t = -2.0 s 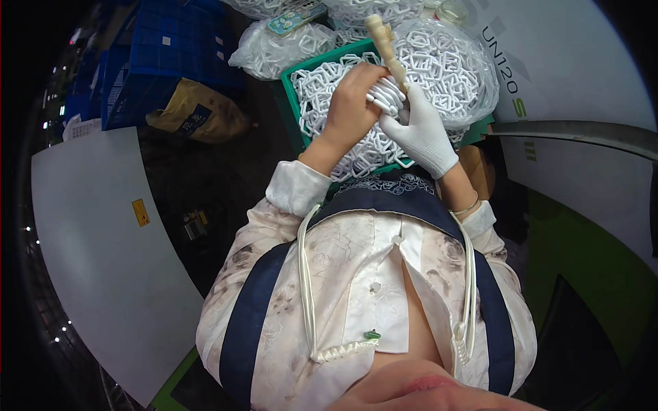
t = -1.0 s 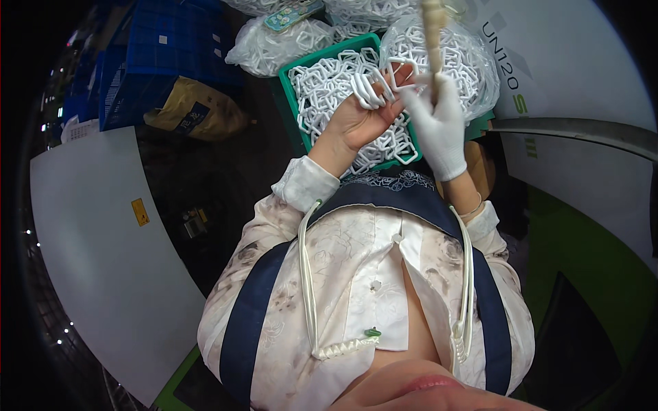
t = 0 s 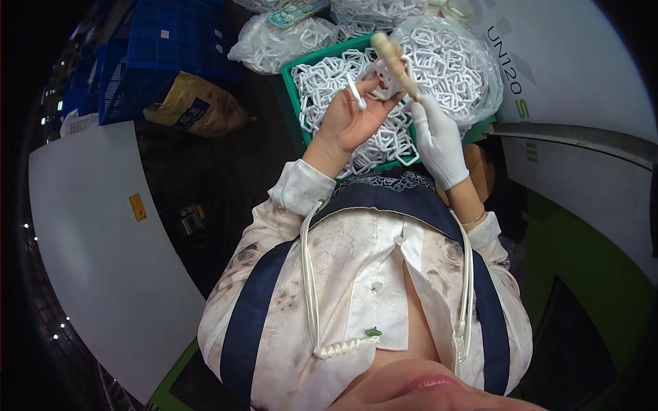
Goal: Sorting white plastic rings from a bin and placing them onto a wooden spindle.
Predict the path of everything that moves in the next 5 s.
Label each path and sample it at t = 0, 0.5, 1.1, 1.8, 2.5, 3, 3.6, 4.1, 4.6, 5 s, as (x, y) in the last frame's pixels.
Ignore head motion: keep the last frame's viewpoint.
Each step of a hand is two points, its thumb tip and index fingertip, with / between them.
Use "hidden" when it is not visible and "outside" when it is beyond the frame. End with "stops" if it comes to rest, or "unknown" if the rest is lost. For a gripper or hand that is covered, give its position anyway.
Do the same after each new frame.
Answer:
stick tool with cream wrapped end: (399, 72) (538, 91) (526, 116) (512, 113) (499, 90) (502, 94) (381, 134) (387, 92) (381, 77) (394, 115)
bunch of white plastic rings: (374, 84) (375, 28) hidden hidden hidden hidden hidden hidden hidden hidden
bunch of white plastic rings: hidden hidden hidden hidden hidden (371, 94) (383, 82) (346, 76) (375, 103) (354, 98)
left hand: (372, 78)/(386, 57) (399, 19)/outside (420, 75)/(427, 60) (419, 90)/(429, 80) (364, 109)/(369, 96) (365, 96)/(371, 89) (381, 86)/(380, 75) (348, 80)/(351, 74) (370, 91)/(379, 87) (354, 96)/(359, 87)
right hand: (417, 105)/(417, 105) (515, 116)/(503, 113) (513, 140)/(501, 138) (500, 138)/(490, 138) (486, 118)/(482, 120) (489, 120)/(485, 123) (395, 152)/(404, 150) (401, 114)/(410, 111) (389, 102)/(395, 107) (403, 142)/(413, 135)

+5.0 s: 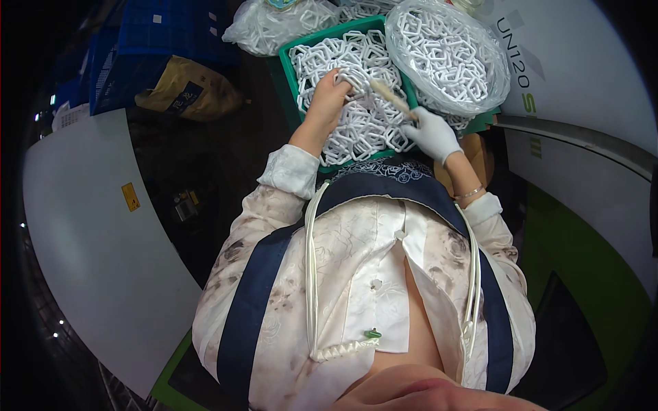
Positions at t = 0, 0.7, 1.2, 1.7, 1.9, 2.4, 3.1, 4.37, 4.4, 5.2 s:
stick tool with cream wrapped end: (394, 100) (376, 101) (399, 43) (397, 39) (398, 42) (446, 37) (452, 34) (472, 32) (466, 32) (394, 71)
bunch of white plastic rings: (353, 81) (339, 72) (362, 78) (386, 81) (383, 78) (408, 78) (413, 65) (399, 68) (400, 68) (359, 31)
left hand: (353, 79)/(358, 70) (338, 72)/(338, 61) (357, 82)/(364, 60) (383, 84)/(393, 61) (385, 74)/(390, 53) (406, 91)/(412, 56) (418, 65)/(420, 46) (403, 62)/(413, 44) (403, 62)/(413, 45) (360, 30)/(371, 11)
right hand: (403, 128)/(413, 121) (387, 119)/(399, 115) (400, 81)/(397, 82) (399, 81)/(397, 79) (399, 92)/(399, 74) (405, 93)/(414, 65) (411, 79)/(426, 57) (419, 74)/(438, 63) (418, 75)/(438, 64) (414, 107)/(409, 113)

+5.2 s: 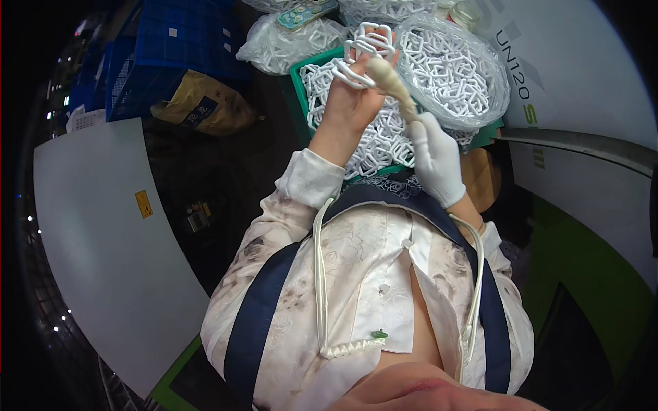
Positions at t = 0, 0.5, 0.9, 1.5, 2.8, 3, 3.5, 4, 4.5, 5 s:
stick tool with cream wrapped end: (397, 90) (410, 98) (402, 75) (462, 49) (516, 99) (520, 104) (517, 107) (515, 104) (506, 91) (501, 89)
bunch of white plastic rings: (363, 53) (356, 50) (379, 80) (396, 87) hidden hidden hidden hidden hidden hidden
left hand: (364, 53)/(374, 34) (360, 46)/(362, 24) (382, 73)/(393, 51) (387, 72)/(417, 60) (438, 97)/(453, 89) (435, 76)/(445, 72) (429, 78)/(435, 66) (431, 109)/(437, 98) (385, 109)/(387, 93) (385, 100)/(382, 86)
right hand: (415, 124)/(411, 130) (423, 125)/(421, 133) (425, 107)/(425, 117) (451, 80)/(443, 75) (504, 122)/(501, 119) (506, 126)/(503, 121) (505, 127)/(502, 121) (504, 125)/(500, 120) (498, 114)/(494, 110) (494, 112)/(489, 107)

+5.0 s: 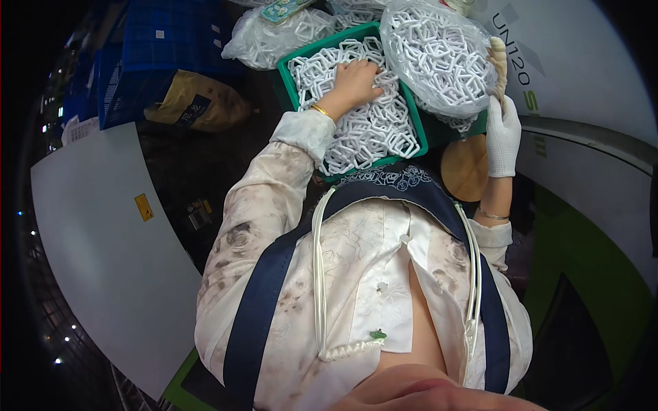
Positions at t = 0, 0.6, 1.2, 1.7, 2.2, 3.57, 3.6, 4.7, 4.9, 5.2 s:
stick tool with cream wrapped end: (500, 72) (496, 69) (492, 73) (405, 67) (446, 50) (474, 43) (457, 41) (536, 102) (532, 100) (519, 91)
bunch of white plastic rings: hidden (387, 74) (367, 66) (381, 67) (408, 79) (396, 75) (397, 75) hidden hidden hidden
left hand: (380, 87)/(376, 72) (377, 85)/(380, 75) (365, 71)/(365, 63) (375, 67)/(385, 49) (413, 82)/(407, 60) (406, 65)/(422, 56) (403, 66)/(419, 57) (401, 65)/(396, 34) (385, 103)/(386, 89) (399, 139)/(404, 122)
right hand: (494, 96)/(489, 91) (490, 94)/(485, 88) (487, 98)/(482, 92) (424, 97)/(415, 102) (417, 91)/(426, 81) (425, 82)/(446, 76) (417, 88)/(438, 80) (523, 126)/(509, 124) (520, 125)/(507, 124) (511, 117)/(498, 119)

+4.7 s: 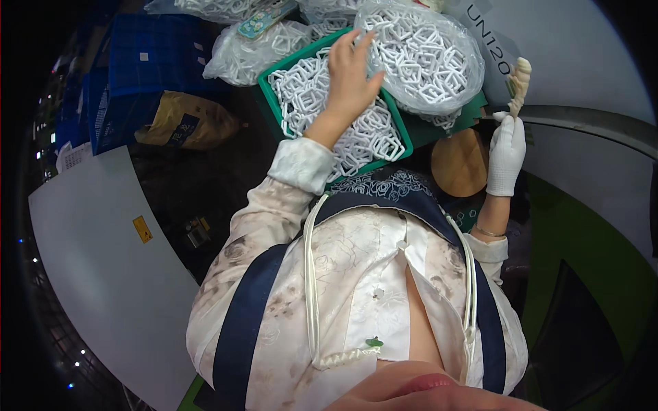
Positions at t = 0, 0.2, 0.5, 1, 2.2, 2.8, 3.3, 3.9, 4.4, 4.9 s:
stick tool with cream wrapped end: (519, 90) (516, 89) (501, 81) (500, 81) (429, 74) (396, 67) (396, 80) (425, 68) (393, 50) (434, 62)
bunch of white plastic rings: hidden hidden hidden (390, 115) (356, 75) (378, 81) (367, 80) (362, 70) (396, 88) (371, 76)
left hand: (381, 68)/(373, 38) (369, 107)/(369, 93) (387, 141)/(390, 124) (380, 118)/(385, 105) (346, 84)/(353, 69) (369, 85)/(376, 72) (362, 77)/(366, 66) (356, 67)/(359, 54) (381, 75)/(388, 60) (378, 62)/(398, 56)
right hand: (509, 116)/(495, 116) (506, 115)/(493, 116) (495, 109)/(483, 111) (494, 107)/(481, 109) (436, 108)/(429, 108) (413, 101)/(406, 97) (411, 111)/(409, 118) (415, 104)/(413, 101) (398, 99)/(401, 89) (416, 99)/(412, 90)

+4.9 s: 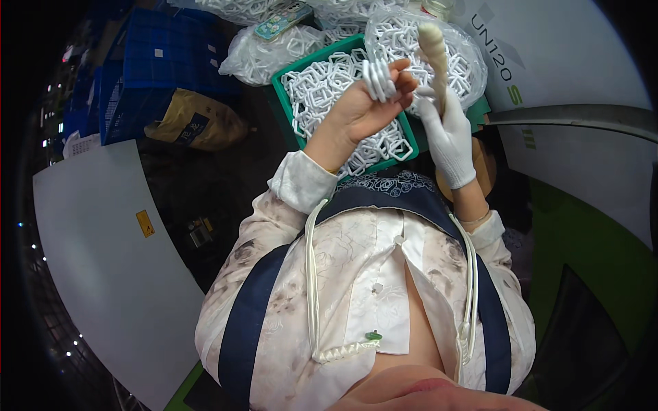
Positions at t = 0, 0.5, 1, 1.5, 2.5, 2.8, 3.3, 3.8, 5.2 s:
stick tool with cream wrapped end: (439, 68) (418, 50) (429, 48) (400, 71) (600, 113) (484, 64) (444, 71) (454, 80) (455, 87)
bunch of white plastic rings: (379, 80) (388, 83) (393, 82) (393, 92) (324, 32) hidden hidden hidden hidden
bunch of white plastic rings: hidden hidden hidden hidden hidden hidden hidden (376, 97) (368, 71)
left hand: (386, 67)/(405, 62) (394, 76)/(414, 62) (396, 79)/(415, 65) (398, 81)/(414, 73) (343, 24)/(342, 1) (396, 68)/(388, 33) (376, 109)/(374, 89) (370, 102)/(370, 93) (365, 82)/(365, 76)
right hand: (422, 103)/(418, 95) (405, 91)/(421, 78) (419, 91)/(423, 86) (425, 101)/(426, 107) (542, 91)/(534, 86) (474, 85)/(479, 79) (456, 86)/(460, 90) (474, 92)/(481, 100) (472, 110)/(474, 112)

